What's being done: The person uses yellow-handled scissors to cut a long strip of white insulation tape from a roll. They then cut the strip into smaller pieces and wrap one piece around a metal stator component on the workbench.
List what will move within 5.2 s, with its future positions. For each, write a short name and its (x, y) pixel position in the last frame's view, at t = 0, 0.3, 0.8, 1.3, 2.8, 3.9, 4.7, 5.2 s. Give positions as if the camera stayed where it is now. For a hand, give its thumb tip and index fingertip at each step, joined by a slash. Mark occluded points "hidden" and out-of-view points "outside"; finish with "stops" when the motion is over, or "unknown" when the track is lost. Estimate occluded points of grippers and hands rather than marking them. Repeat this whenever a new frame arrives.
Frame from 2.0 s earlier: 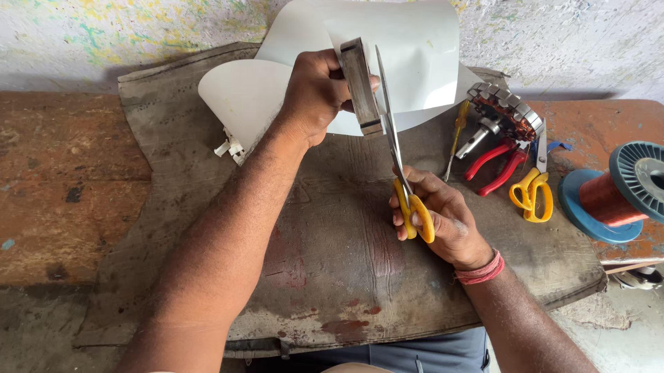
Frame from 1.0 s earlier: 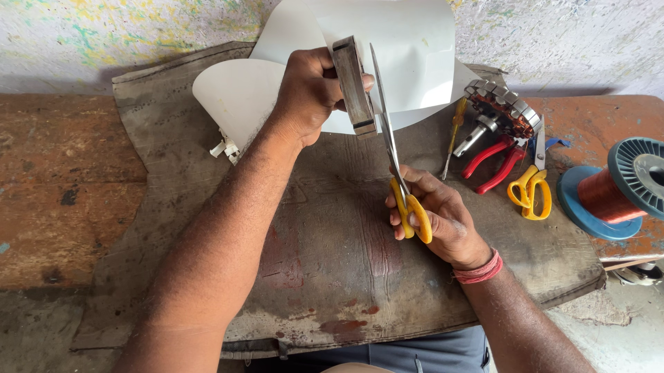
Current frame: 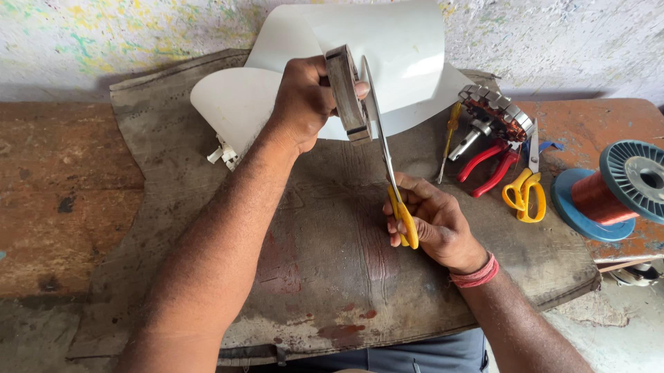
large yellow-handled scissors: (390, 172) (391, 173) (406, 185) (400, 216) (400, 216) (436, 198) (394, 163) (395, 166)
slotted metal stator ring: (349, 94) (347, 96) (324, 79) (368, 112) (515, 184) stops
curled white insulation sheet: (371, 62) (369, 61) (357, 48) (375, 60) (370, 79) (360, 60) (380, 81) (383, 74)
left hand: (366, 90)/(358, 86) (367, 91)/(352, 93) (348, 70)/(334, 66) (380, 94)/(370, 89) (358, 96)/(358, 82) (340, 66)/(334, 55) (370, 96)/(362, 60) (363, 76)/(351, 31)
right hand: (404, 222)/(391, 178) (401, 224)/(392, 180) (435, 241)/(418, 200) (427, 217)/(422, 191) (458, 218)/(473, 186) (471, 251)/(431, 200) (409, 211)/(392, 158) (410, 214)/(392, 162)

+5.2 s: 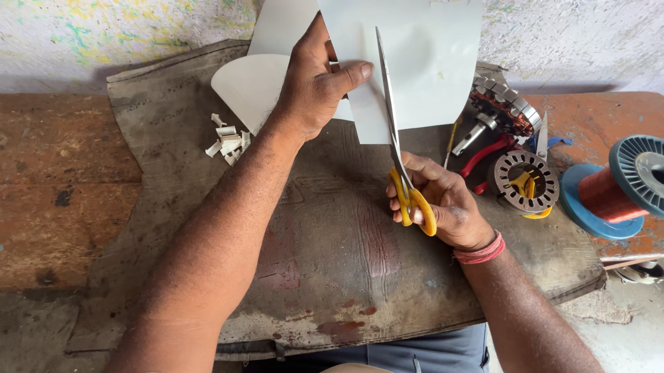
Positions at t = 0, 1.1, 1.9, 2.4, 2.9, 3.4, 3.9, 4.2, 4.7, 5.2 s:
curled white insulation sheet: (389, 64) (393, 70) (391, 67) (373, 63) (372, 61) (390, 67) (389, 69) (380, 61) (390, 54) (390, 70)
left hand: (368, 66)/(357, 17) (375, 75)/(365, 25) (390, 95)/(384, 50) (364, 60)/(355, 20) (363, 58)/(352, 15) (394, 94)/(388, 48) (391, 97)/(384, 54) (372, 44)/(366, 28) (362, 12)/outside (379, 61)/(376, 22)

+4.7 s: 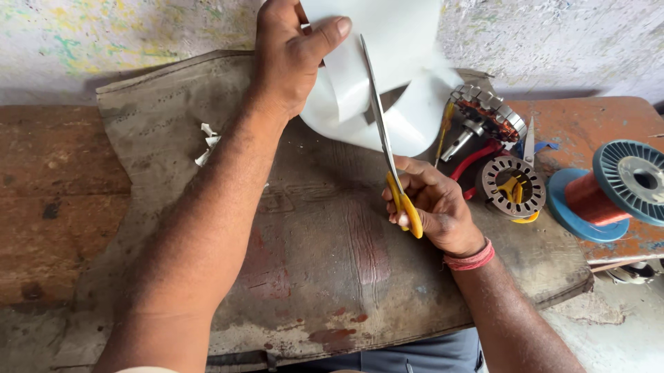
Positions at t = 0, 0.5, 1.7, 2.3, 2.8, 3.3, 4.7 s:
curled white insulation sheet: (379, 62) (380, 78) (383, 77) (381, 75) (397, 74) (390, 76) (402, 76)
left hand: (351, 22)/(341, 9) (370, 68)/(366, 31) (371, 73)/(368, 34) (367, 66)/(361, 32) (388, 87)/(383, 39) (377, 71)/(373, 30) (386, 91)/(385, 45)
right hand: (400, 219)/(395, 162) (407, 216)/(396, 154) (402, 213)/(397, 154) (402, 220)/(394, 158) (414, 216)/(405, 152) (401, 218)/(398, 156) (406, 213)/(406, 150)

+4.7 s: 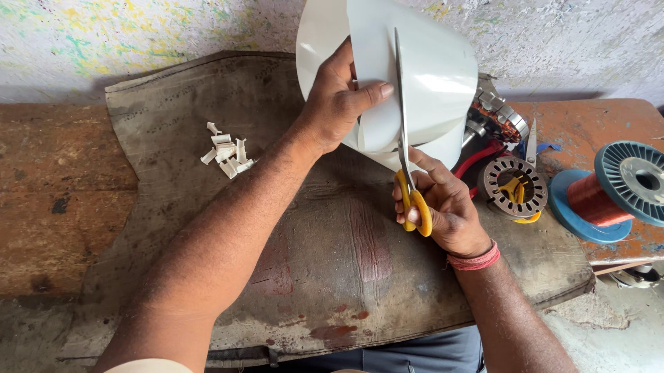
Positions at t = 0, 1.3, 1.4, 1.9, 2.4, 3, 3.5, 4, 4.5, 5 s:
large yellow-handled scissors: (405, 164) (402, 166) (401, 167) (393, 168) (392, 170) (405, 166) (400, 166) (392, 171) (403, 169) (399, 168)
left hand: (387, 92)/(385, 48) (376, 76)/(373, 41) (376, 76)/(373, 41) (352, 57)/(352, 36) (354, 63)/(350, 28) (386, 92)/(385, 56) (380, 86)/(380, 53) (346, 61)/(342, 15) (373, 80)/(372, 34) (373, 82)/(369, 32)
right hand: (407, 214)/(407, 152) (411, 217)/(404, 153) (408, 216)/(403, 153) (399, 221)/(397, 162) (399, 222)/(395, 163) (417, 217)/(407, 152) (405, 220)/(403, 154) (401, 222)/(396, 163) (414, 220)/(404, 155) (405, 219)/(401, 157)

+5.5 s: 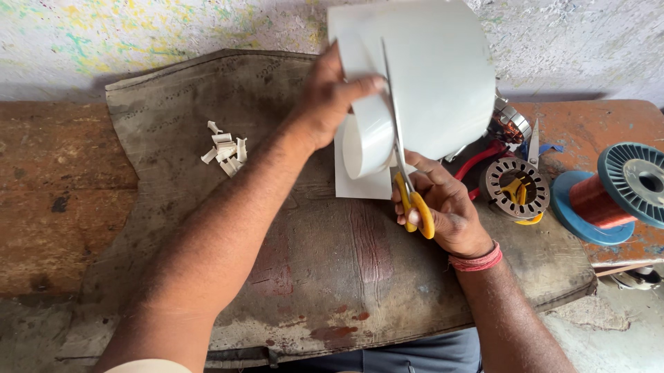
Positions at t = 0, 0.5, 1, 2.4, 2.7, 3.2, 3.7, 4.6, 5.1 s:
large yellow-handled scissors: (402, 168) (396, 169) (392, 167) (378, 147) (377, 148) (386, 140) (382, 147) (393, 141) (394, 141)
curled white insulation sheet: (413, 85) (406, 83) (401, 81) (393, 70) (389, 73) (404, 74) (395, 76) (409, 75) (409, 71)
left hand: (382, 87)/(380, 54) (365, 74)/(357, 24) (364, 74)/(355, 23) (345, 54)/(341, 14) (342, 55)/(338, 10) (364, 82)/(365, 38) (335, 48)/(328, 17) (371, 83)/(370, 39) (374, 85)/(371, 42)
right hand: (406, 216)/(403, 154) (405, 219)/(397, 157) (394, 214)/(393, 156) (383, 198)/(377, 132) (381, 196)/(376, 132) (391, 189)/(387, 126) (389, 201)/(382, 135) (397, 186)/(393, 126) (397, 186)/(393, 127)

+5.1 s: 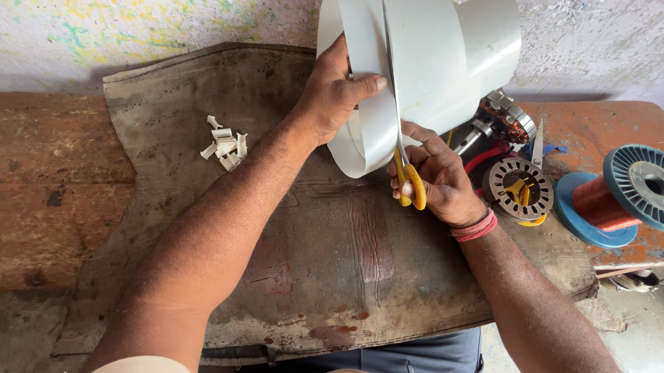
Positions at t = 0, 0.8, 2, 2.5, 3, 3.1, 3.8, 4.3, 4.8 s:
large yellow-handled scissors: (399, 141) (389, 154) (390, 150) (403, 143) (402, 161) (391, 154) (407, 145) (427, 198) (418, 189)
curled white insulation sheet: (417, 70) (390, 75) (379, 85) (399, 88) (385, 89) (372, 89) (403, 89) (393, 95) (392, 96)
left hand: (381, 84)/(379, 40) (333, 42)/(328, 11) (343, 45)/(338, 7) (382, 82)/(380, 45) (351, 48)/(349, 28) (328, 30)/(321, 1) (385, 83)/(382, 44) (364, 59)/(360, 33) (361, 61)/(356, 28)
right hand: (401, 187)/(398, 127) (391, 198)/(385, 139) (394, 199)/(389, 140) (408, 191)/(401, 129) (413, 194)/(395, 137) (399, 200)/(389, 143) (412, 191)/(403, 129) (417, 191)/(402, 134) (408, 194)/(398, 137)

